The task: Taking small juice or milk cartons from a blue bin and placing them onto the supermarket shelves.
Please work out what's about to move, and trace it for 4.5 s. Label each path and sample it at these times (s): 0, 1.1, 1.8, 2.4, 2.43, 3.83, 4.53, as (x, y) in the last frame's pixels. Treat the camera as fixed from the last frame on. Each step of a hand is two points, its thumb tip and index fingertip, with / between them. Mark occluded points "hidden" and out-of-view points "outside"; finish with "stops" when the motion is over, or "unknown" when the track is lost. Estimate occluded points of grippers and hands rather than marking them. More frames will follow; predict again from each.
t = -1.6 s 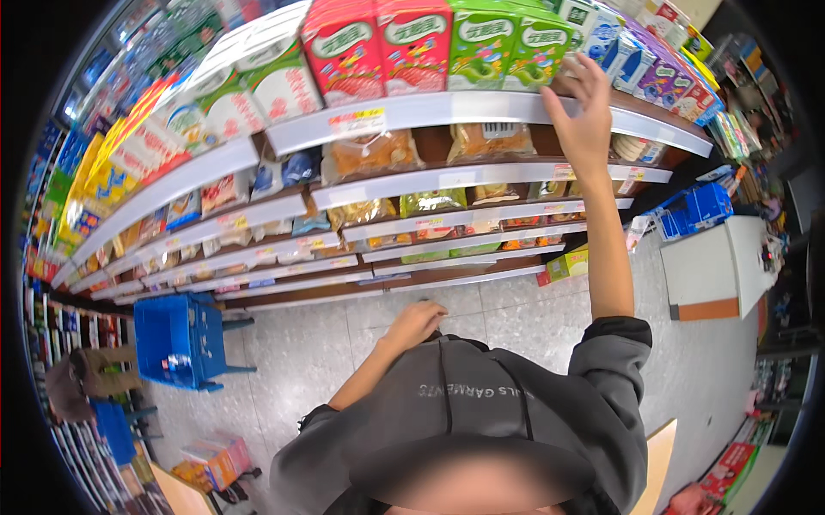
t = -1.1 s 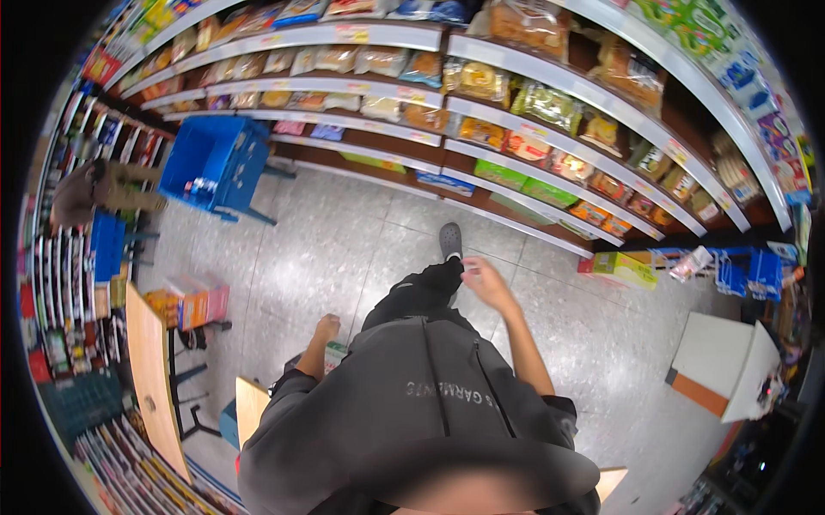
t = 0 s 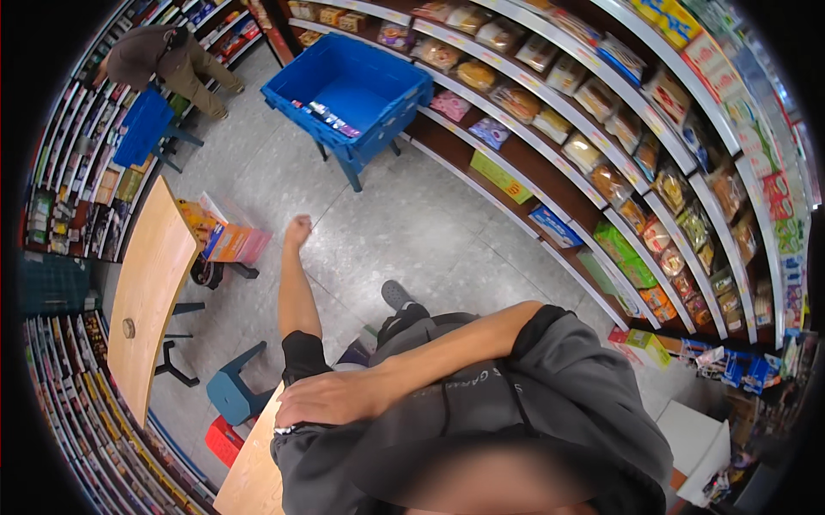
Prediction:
green and white milk carton: (316, 108) (316, 108) (316, 108) (344, 141) (344, 141) (337, 71) (313, 65)
blueberry-print milk carton: (322, 113) (322, 113) (322, 113) (346, 118) (346, 119) (327, 52) (282, 20)
left hand: (316, 215)/(318, 212) (350, 167)/(360, 151) (306, 100)/(312, 92) (331, 131)/(346, 126) (331, 132)/(346, 127) (333, 53)/(350, 47) (308, 67)/(312, 25)
right hand: (317, 414)/(289, 413) (412, 118)/(411, 117) (359, 133)/(362, 132) (345, 145)/(358, 134) (345, 145)/(358, 135) (345, 58)/(357, 71) (292, 57)/(312, 26)

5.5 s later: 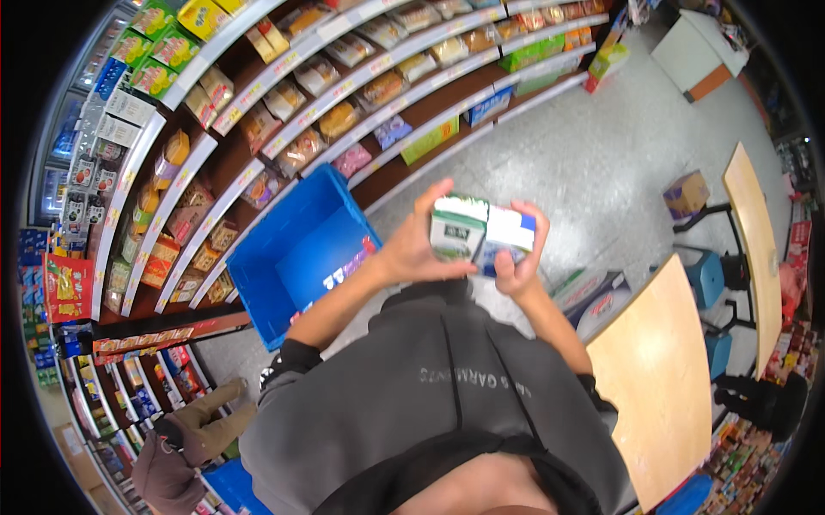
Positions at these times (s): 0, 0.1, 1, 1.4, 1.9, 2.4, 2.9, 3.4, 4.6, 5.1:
green and white milk carton: (459, 228) (466, 222) (539, 56) (560, 39) (643, 37) outside hidden outside outside outside
blueberry-print milk carton: (509, 239) (514, 227) (580, 32) (600, 24) (658, 40) outside hidden outside outside outside
left hand: (467, 272)/(446, 184) (475, 264)/(456, 182) (555, 86)/(530, 23) (576, 68)/(551, 9) (642, 52)/(649, 17) outside unknown
right hand: (493, 254)/(521, 202) (502, 243)/(526, 196) (575, 52)/(581, 36) (589, 46)/(599, 20) (644, 53)/(648, 36) (647, 2)/outside unknown

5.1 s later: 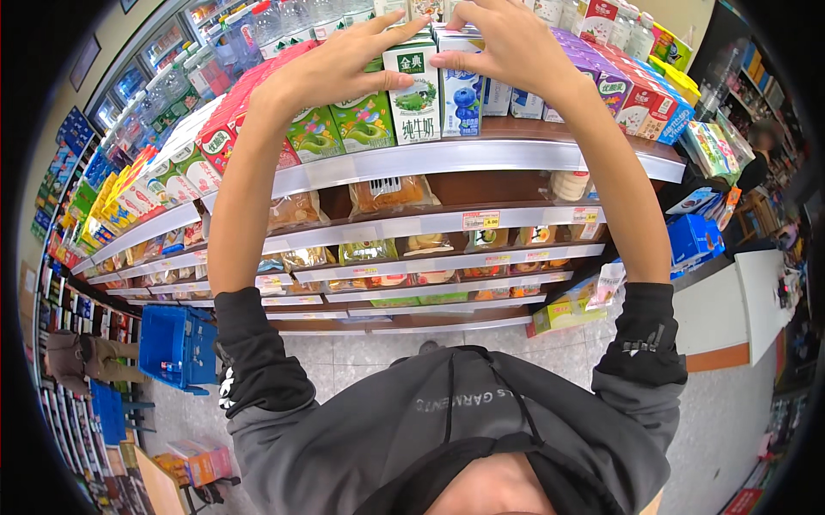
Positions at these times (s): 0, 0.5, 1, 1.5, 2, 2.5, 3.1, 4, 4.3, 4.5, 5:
green and white milk carton: (414, 90) (417, 90) (414, 88) (413, 91) (415, 113) (415, 113) (415, 113) hidden hidden hidden hidden
blueberry-print milk carton: (462, 85) (465, 85) (464, 88) (463, 90) (464, 110) (464, 110) (464, 110) hidden hidden hidden hidden
left hand: (410, 79)/(425, 20) (417, 80)/(436, 25) (416, 77)/(418, 23) (411, 76)/(416, 20) (369, 240)/(375, 223) (372, 457)/(373, 454) (330, 470)/(327, 466) (265, 468)/(265, 466) (224, 462)/(227, 462) (206, 447)/(208, 445) (175, 366)/(175, 359)
right hand: (443, 54)/(463, 12) (457, 68)/(448, 12) (457, 70)/(442, 23) (456, 70)/(445, 15) (477, 291)/(481, 285) (509, 403)/(515, 405) (401, 385)/(406, 383) (285, 405)/(291, 403) (245, 401)/(250, 401) (241, 397)/(246, 396) (247, 422)/(251, 427)

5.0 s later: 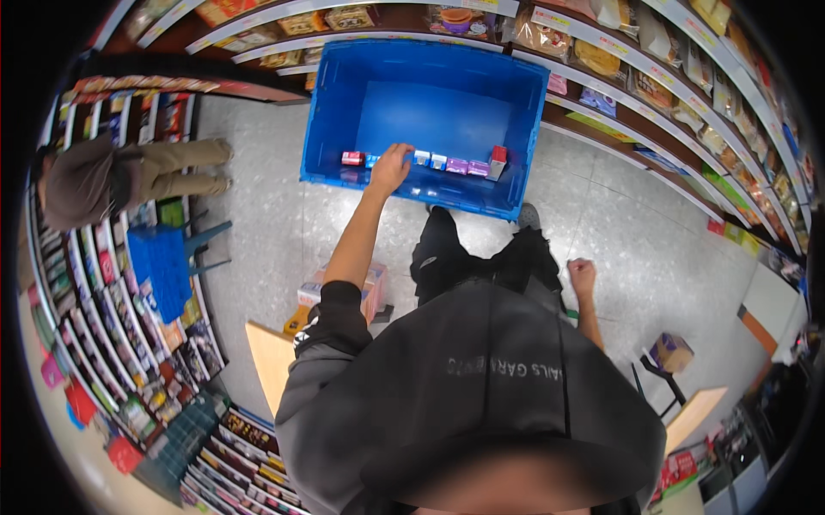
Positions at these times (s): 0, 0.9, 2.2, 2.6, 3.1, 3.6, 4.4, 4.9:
blue and white yogurt carton: (421, 158) (430, 156) (524, 287) (582, 269) (638, 324) (713, 328) (751, 261) (747, 300)
blue and white yogurt carton: (438, 162) (439, 163) (557, 282) (611, 293) (646, 315) (700, 317) (737, 265) (727, 292)
left hand: (407, 161)/(410, 147) (428, 166)/(431, 147) (517, 313)/(540, 244) (591, 274)/(597, 270) (639, 371)/(678, 317) (714, 334)/(745, 360) (770, 280)/(775, 257) (759, 308)/(763, 297)
right hand: (568, 260)/(572, 266) (498, 290)/(500, 291) (571, 331)/(545, 283) (632, 331)/(614, 304) (644, 372)/(658, 322) (714, 335)/(737, 337) (754, 296)/(761, 269) (740, 314)/(742, 293)

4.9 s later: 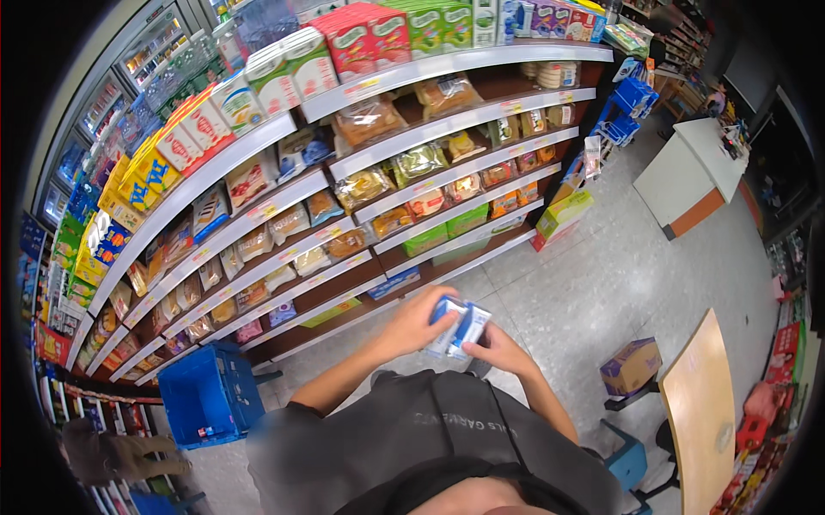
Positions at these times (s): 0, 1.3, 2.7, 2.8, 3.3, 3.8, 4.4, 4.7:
blue and white yogurt carton: (446, 326) (578, 48) (540, 23) stops
blue and white yogurt carton: (470, 331) (608, 41) (558, 23) stops
left hand: (454, 315)/(454, 294) (558, 49)/(578, 44) (527, 12)/outside (537, 17)/outside (487, 231)/(480, 226) (507, 398)/(502, 401) (468, 432)/(463, 430) (467, 451)/(471, 448)
right hand: (463, 346)/(462, 318) (588, 61)/(600, 35) (539, 26)/(544, 2) (537, 26)/(539, 5) (541, 168)/(535, 162) (607, 318)/(605, 318) (556, 294)/(553, 300) (529, 307)/(527, 313)

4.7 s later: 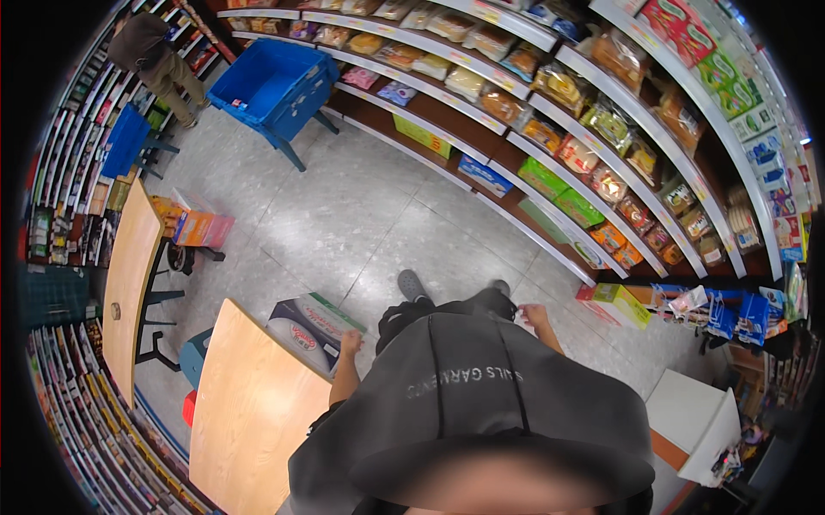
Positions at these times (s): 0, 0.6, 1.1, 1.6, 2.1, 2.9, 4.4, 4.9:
purple yogurt drink carton: hidden hidden (258, 118) (258, 118) (258, 118) (270, 130) (210, 92) (202, 82)
purple yogurt drink carton: hidden hidden (266, 121) (266, 121) (266, 121) (277, 132) (216, 91) (214, 84)
left hand: (357, 331)/(362, 333) (330, 296)/(331, 295) (244, 242)/(245, 241) (215, 198)/(218, 195) (256, 119)/(263, 110) (271, 134)/(282, 128) (223, 76)/(228, 85) (208, 66)/(219, 70)
right hand: (523, 305)/(516, 306) (455, 246)/(460, 262) (368, 198)/(373, 217) (355, 174)/(353, 195) (294, 242)/(284, 257) (238, 256)/(242, 257) (213, 89)/(224, 91) (214, 79)/(218, 81)

